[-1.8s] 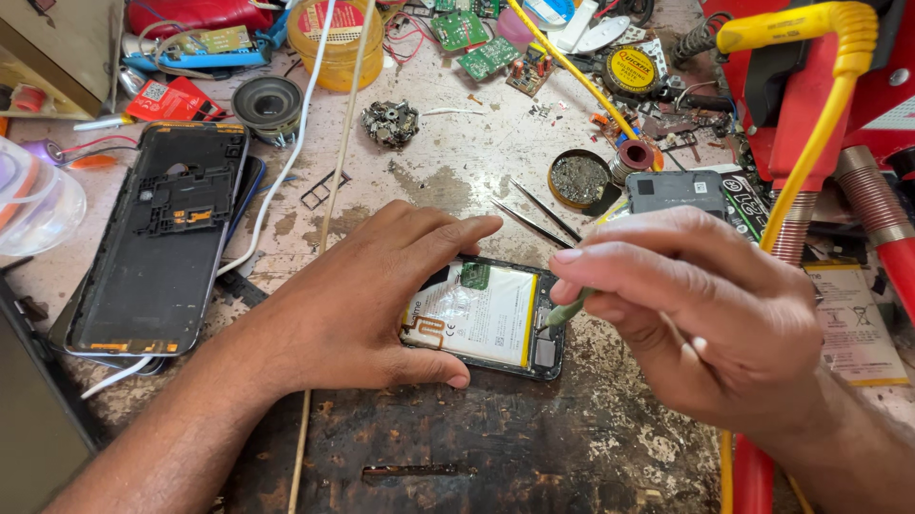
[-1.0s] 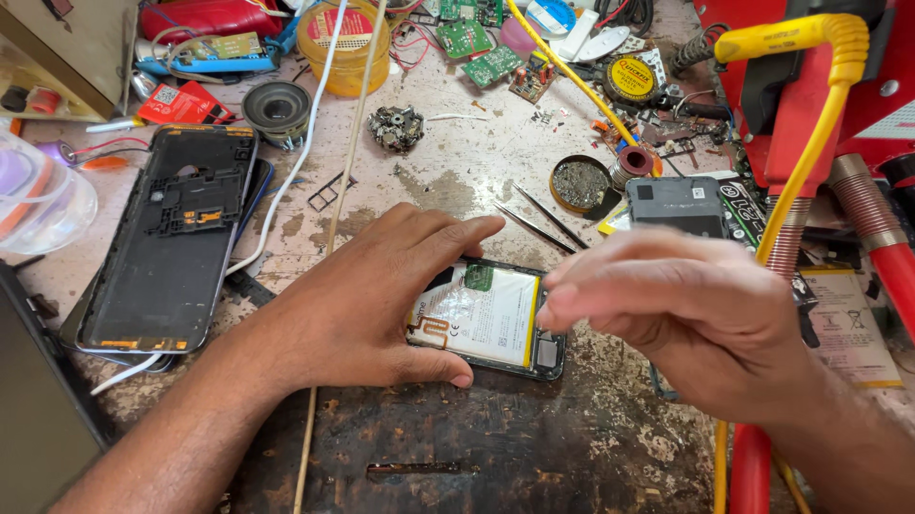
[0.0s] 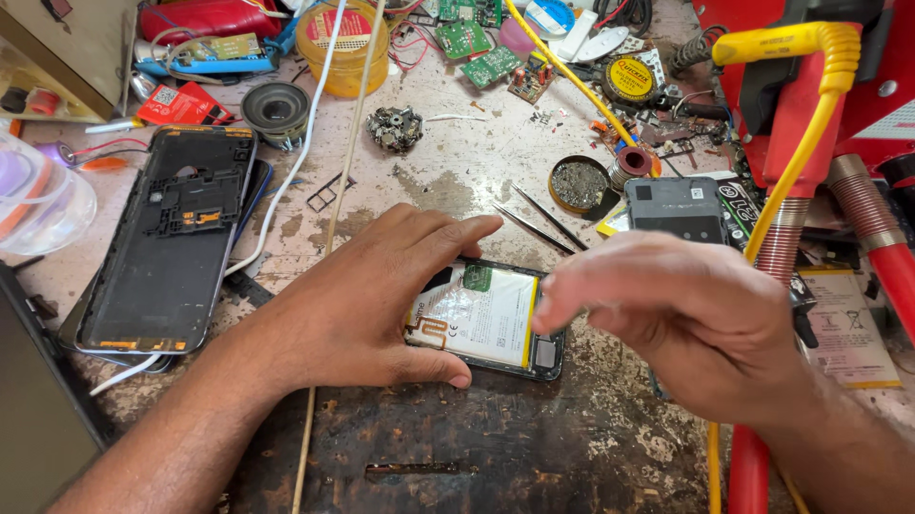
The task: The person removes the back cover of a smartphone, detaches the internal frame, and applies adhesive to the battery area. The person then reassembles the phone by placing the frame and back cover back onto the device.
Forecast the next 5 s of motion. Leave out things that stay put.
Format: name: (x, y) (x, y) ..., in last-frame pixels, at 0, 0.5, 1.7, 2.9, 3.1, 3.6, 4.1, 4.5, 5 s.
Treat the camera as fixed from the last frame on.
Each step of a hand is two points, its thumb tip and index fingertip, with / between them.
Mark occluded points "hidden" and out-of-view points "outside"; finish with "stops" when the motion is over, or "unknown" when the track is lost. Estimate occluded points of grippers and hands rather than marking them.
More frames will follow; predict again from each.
green precision screwdriver: hidden (568, 306) hidden (575, 325) (582, 324) (579, 316) (578, 321) (582, 314) (642, 230)
left hand: (464, 391)/(491, 215) (462, 392)/(492, 216) (459, 385)/(487, 209) (457, 387)/(485, 209) (452, 389)/(468, 183) (374, 371)/(399, 140) (383, 367)/(403, 146) (381, 370)/(405, 148) (404, 367)/(449, 256)
right hand: (583, 322)/(556, 295) (594, 312)/(573, 269) (593, 332)/(568, 317) (607, 333)/(588, 319) (603, 341)/(588, 324) (593, 345)/(561, 284) (584, 348)/(571, 292) (607, 335)/(566, 305) (658, 198)/(639, 150)

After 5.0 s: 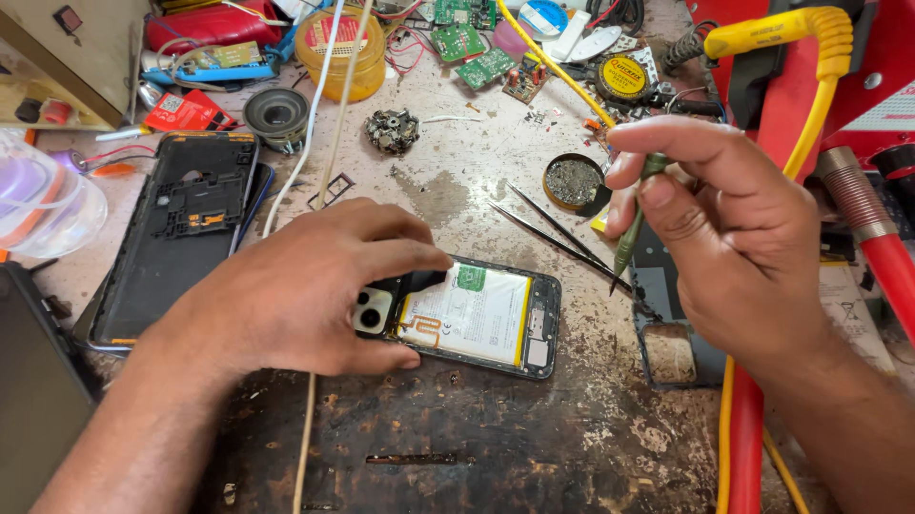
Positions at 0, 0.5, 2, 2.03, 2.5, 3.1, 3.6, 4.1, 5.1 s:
smartphone with exposed battery: (455, 310) (442, 266) (409, 251) (410, 260) (500, 322) (489, 351) (474, 337) (472, 336) (464, 308)
green precision screwdriver: (635, 226) hidden (581, 258) (580, 258) (610, 200) (611, 220) (589, 312) (603, 314) (637, 317)
left hand: (405, 364)/(448, 255) (379, 289)/(415, 229) (352, 208)/(381, 173) (360, 221)/(387, 183) (404, 365)/(495, 322) (396, 442)/(517, 375) (389, 420)/(494, 362) (388, 419)/(493, 359) (388, 394)/(480, 332)
right hand: (650, 193)/(630, 147) (575, 251)/(571, 237) (520, 273)/(552, 261) (527, 261)/(551, 249) (618, 213)/(565, 176) (611, 189)/(600, 127) (585, 303)/(562, 265) (626, 408)/(602, 361) (642, 370)/(616, 381)

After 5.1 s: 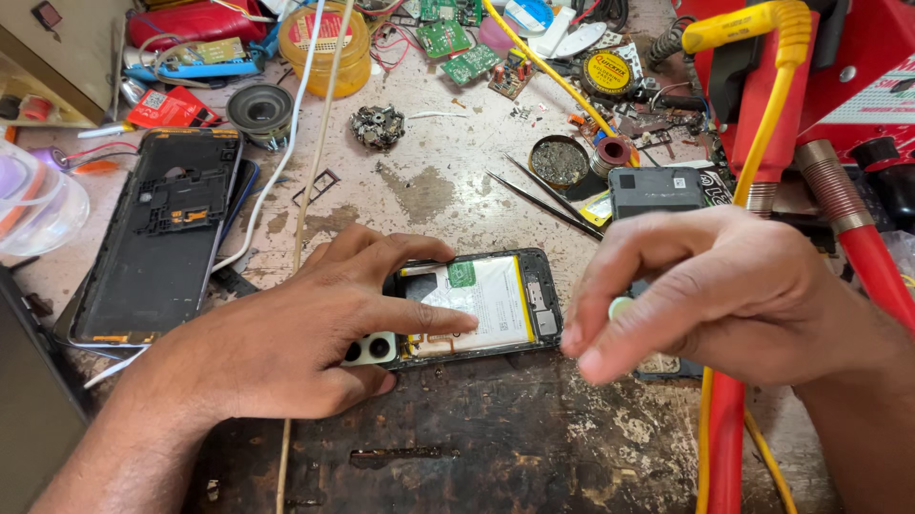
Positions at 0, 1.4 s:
green precision screwdriver: (619, 308) (569, 278)
right hand: (624, 361)/(598, 372) (584, 265)/(554, 234)

